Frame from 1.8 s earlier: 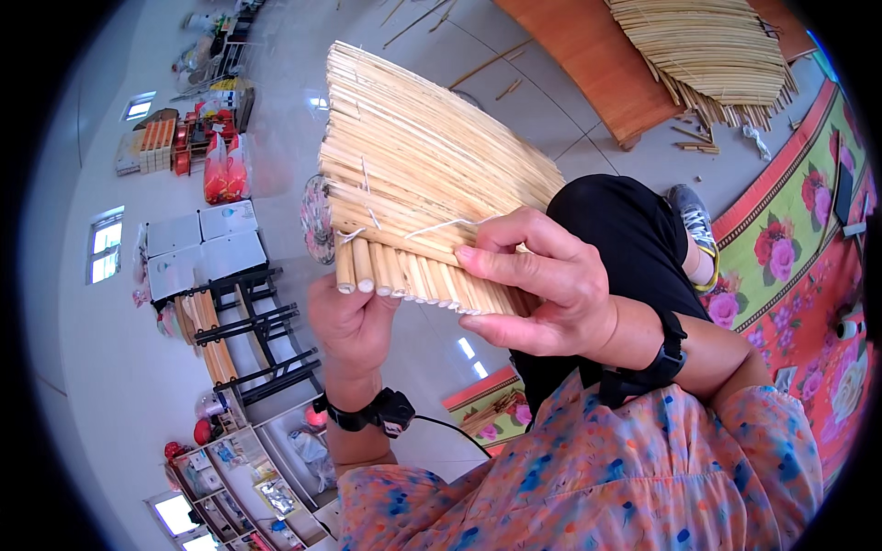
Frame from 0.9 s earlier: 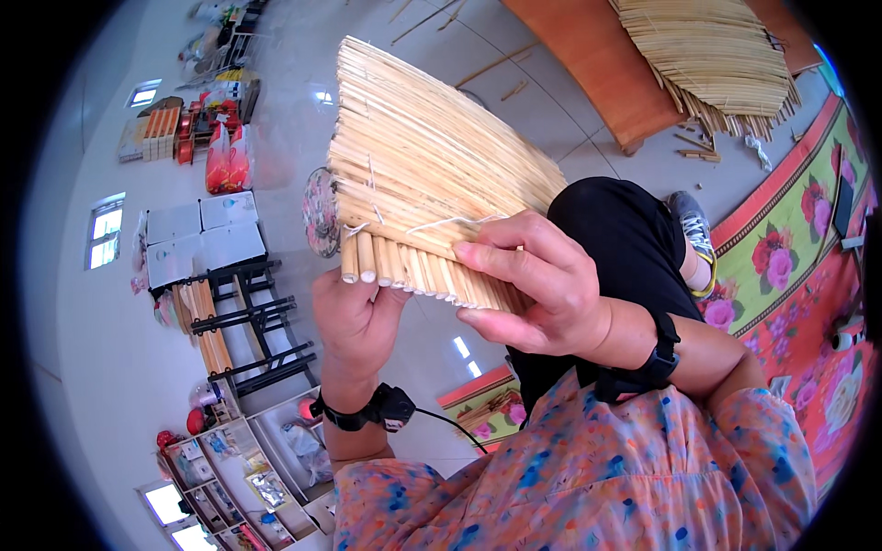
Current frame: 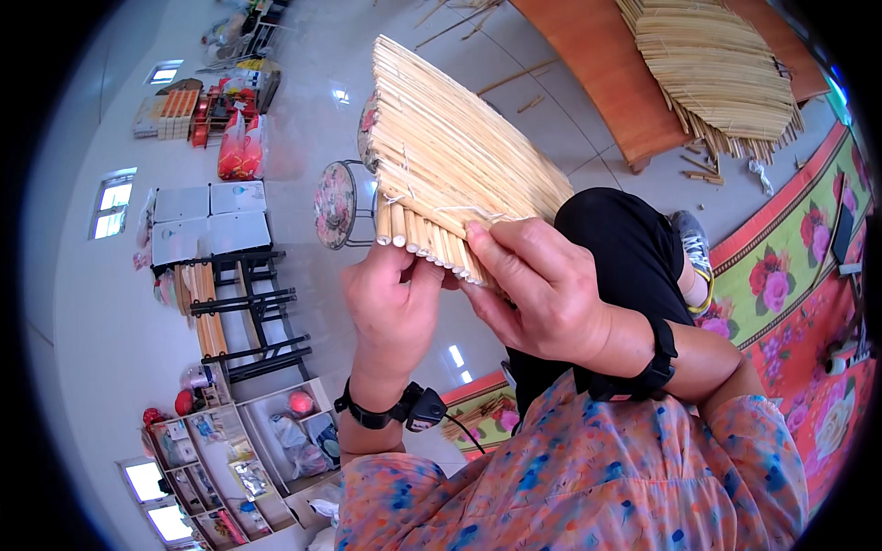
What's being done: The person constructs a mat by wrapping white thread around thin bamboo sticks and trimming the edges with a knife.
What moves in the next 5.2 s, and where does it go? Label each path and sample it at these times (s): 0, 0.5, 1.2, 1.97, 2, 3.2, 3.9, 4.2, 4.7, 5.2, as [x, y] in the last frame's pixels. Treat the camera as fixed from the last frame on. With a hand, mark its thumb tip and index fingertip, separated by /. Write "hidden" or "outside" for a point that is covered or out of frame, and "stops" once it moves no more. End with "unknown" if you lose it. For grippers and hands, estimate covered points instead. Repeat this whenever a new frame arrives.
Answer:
rectangular bamboo stick mat: [453, 168] [456, 170] [346, 333] [454, 248] [458, 247] [495, 230] stops
white thread with needle: hidden hidden hidden [507, 273] [507, 273] [557, 289] [556, 299] [552, 270] [564, 284] [546, 289]
left hand: [439, 240]/[431, 230] [340, 195]/[337, 172] [282, 407]/[215, 345] [498, 338]/[484, 315] [504, 336]/[490, 313] [567, 313]/[564, 304] [562, 319]/[552, 301] [578, 311]/[577, 301] [579, 310]/[573, 303] [531, 290]/[525, 288]
right hand: [480, 280]/[476, 223] [491, 275]/[481, 224] [409, 408]/[374, 417] [576, 274]/[562, 251] [586, 270]/[577, 243] [573, 314]/[583, 316] [578, 313]/[590, 316] [583, 316]/[597, 316] [581, 309]/[592, 313] [581, 304]/[592, 307]

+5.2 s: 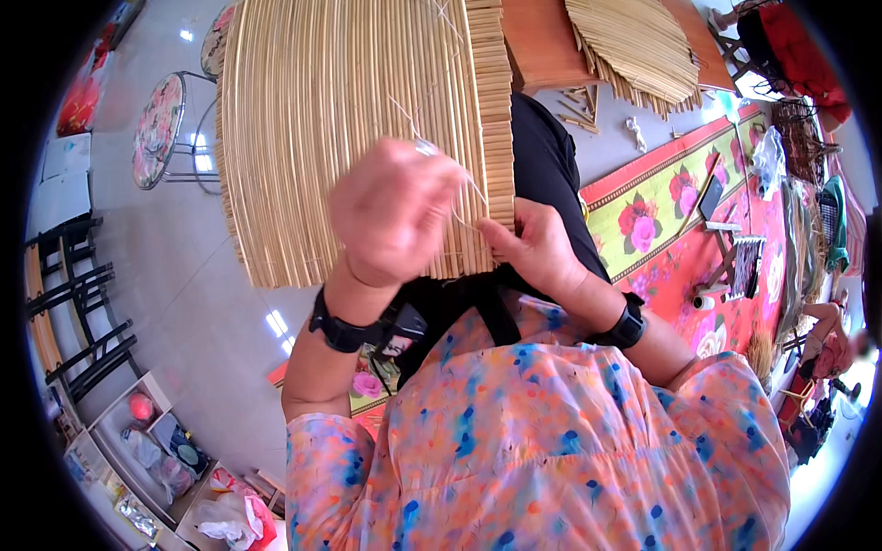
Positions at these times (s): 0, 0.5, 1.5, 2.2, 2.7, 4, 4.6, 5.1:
rectangular bamboo stick mat: [362, 127] [377, 123] [376, 142] [383, 139] [387, 133] [383, 136] [384, 133] [383, 125]
white thread with needle: [466, 186] [411, 207] [460, 211] [455, 220] [400, 234] [461, 213] [467, 211] [476, 205]
left hand: [463, 177]/[450, 176] [321, 131]/[348, 141] [441, 224]/[439, 220] [432, 238]/[426, 229] [343, 219]/[356, 193] [427, 233]/[452, 212] [433, 237]/[448, 217] [447, 232]/[462, 202]

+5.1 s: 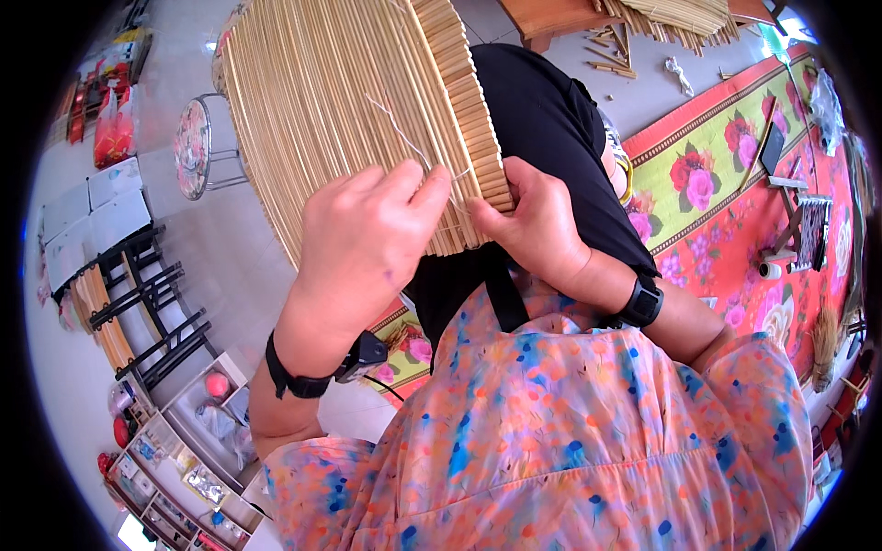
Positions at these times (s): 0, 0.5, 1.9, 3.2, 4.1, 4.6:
rectangular bamboo stick mat: [358, 113] [353, 123] [116, 227] outside [426, 81] [404, 99]
white thread with needle: [459, 174] [432, 178] hidden hidden hidden [411, 188]
left hand: [420, 209]/[428, 177] [441, 230]/[418, 191] [132, 340]/[113, 331] [565, 131]/[512, 64] [568, 269]/[570, 196] [397, 221]/[376, 205]
right hand: [473, 200]/[497, 196] [466, 199]/[486, 193] [469, 224]/[455, 210] [541, 120]/[568, 25] [595, 167]/[592, 114] [536, 214]/[530, 149]

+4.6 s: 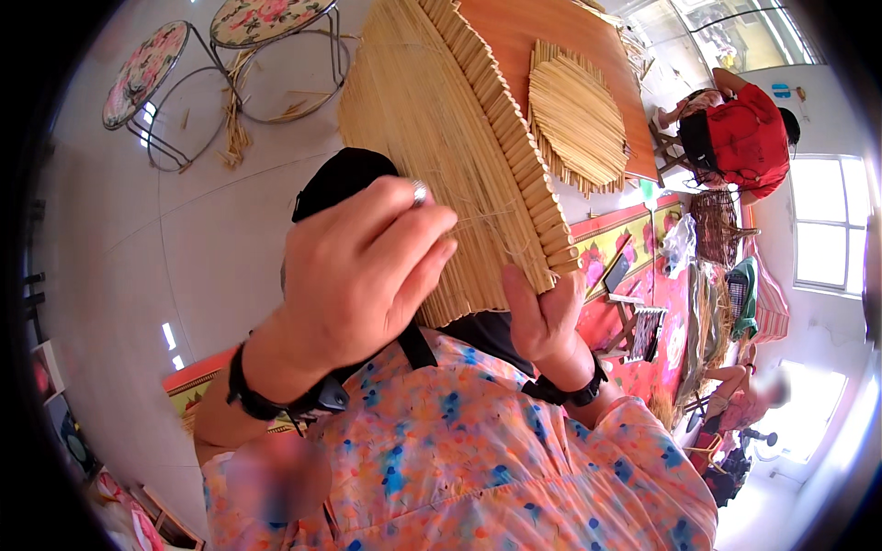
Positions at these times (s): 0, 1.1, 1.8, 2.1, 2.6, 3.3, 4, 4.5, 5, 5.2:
rectangular bamboo stick mat: [448, 154] [488, 155] [462, 146] [460, 147] [458, 148] [457, 143] [485, 166] [455, 176] [324, 138] [292, 86]
white thread with needle: [475, 216] [399, 235] hidden hidden hidden hidden [497, 211] [454, 261] [396, 328] hidden
left hand: [433, 237]/[443, 216] [376, 245]/[403, 231] [347, 242]/[385, 225] [349, 239]/[387, 222] [353, 237]/[386, 222] [369, 229]/[382, 216] [452, 214]/[470, 178] [498, 102]/[452, 19] unknown
right hand: [509, 269]/[520, 226] [441, 346]/[473, 220] [441, 343]/[481, 218] [440, 344]/[479, 216] [437, 344]/[472, 216] [435, 339]/[470, 215] [443, 305]/[483, 210] [449, 298]/[454, 223] [413, 339]/[370, 297] [440, 263]/[364, 256]

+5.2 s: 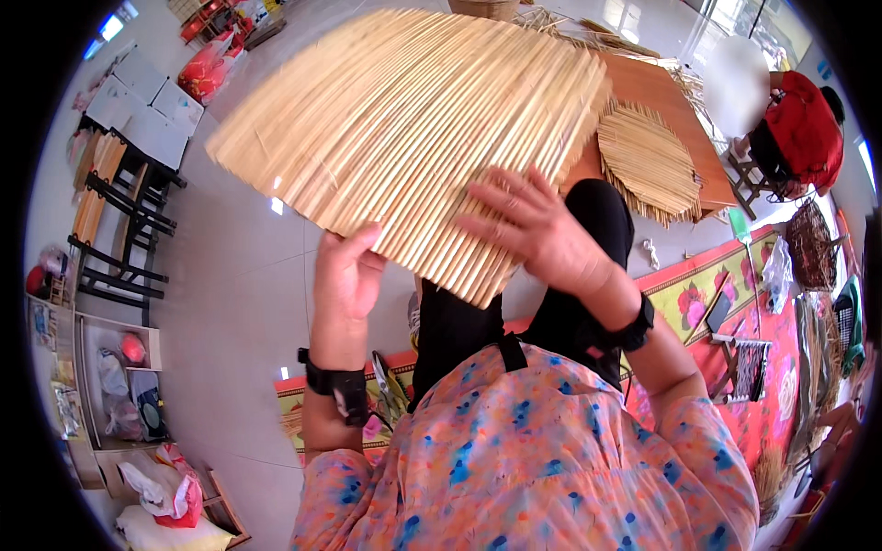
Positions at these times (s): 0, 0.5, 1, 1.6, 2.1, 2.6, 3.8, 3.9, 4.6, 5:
rectangular bamboo stick mat: [420, 131] [462, 173] [468, 183] [473, 180] [473, 180] [467, 179] [475, 179] stops
white thread with needle: hidden hidden hidden [536, 240] [546, 196] [551, 166] [525, 195] [522, 199] [543, 207] [541, 210]
left hand: [373, 225]/[368, 191] [451, 249]/[440, 228] [432, 285]/[428, 282] [513, 263]/[518, 258] [505, 194]/[511, 204] [547, 147]/[553, 156] [518, 160]/[527, 169] [505, 173]/[505, 167] [519, 249]/[515, 248] [529, 235]/[523, 235]
right hand: [513, 237]/[461, 215] [571, 263]/[550, 267] [523, 266]/[518, 273] [516, 274]/[516, 277] [518, 277]/[518, 280] [531, 265]/[529, 270] [529, 249]/[529, 241] [532, 244]/[531, 237] [542, 236]/[540, 229] [537, 245]/[535, 235]

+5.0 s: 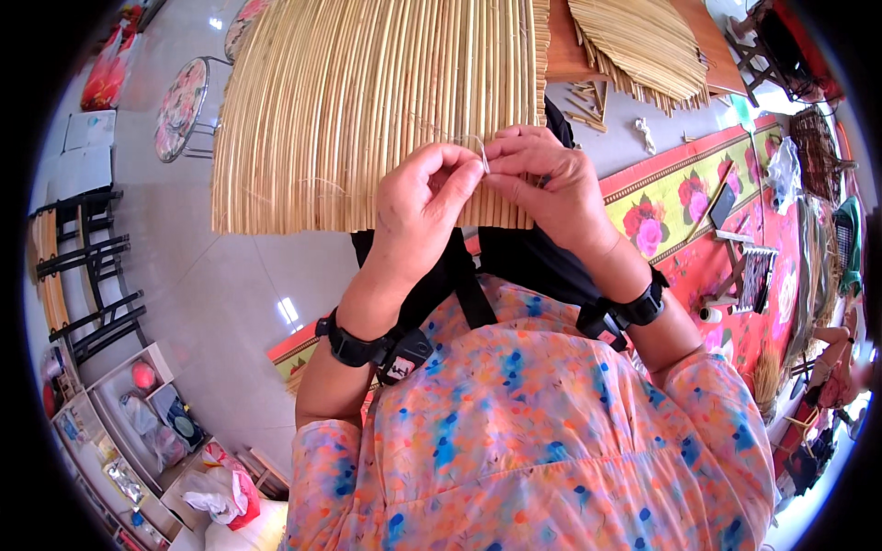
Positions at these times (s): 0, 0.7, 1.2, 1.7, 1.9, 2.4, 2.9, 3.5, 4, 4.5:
white thread with needle: [484, 160] [467, 153] [446, 140] [467, 142] [477, 152] [487, 153] [488, 137] [463, 155] [477, 149] [482, 132]
left hand: [477, 169]/[470, 169] [438, 155]/[442, 166] [386, 113]/[396, 110] [479, 184]/[471, 174] [468, 173]/[462, 174] [485, 157]/[483, 162] [478, 149]/[482, 149] [436, 177]/[434, 156] [460, 223]/[465, 193] [445, 218]/[456, 199]
right hand: [493, 179]/[488, 165] [505, 156]/[498, 157] [502, 157]/[502, 160] [498, 156]/[496, 149] [508, 182]/[501, 149] [495, 222]/[483, 168] [493, 233]/[478, 168] [489, 187]/[488, 176] [491, 174]/[488, 170] [492, 166]/[491, 171]

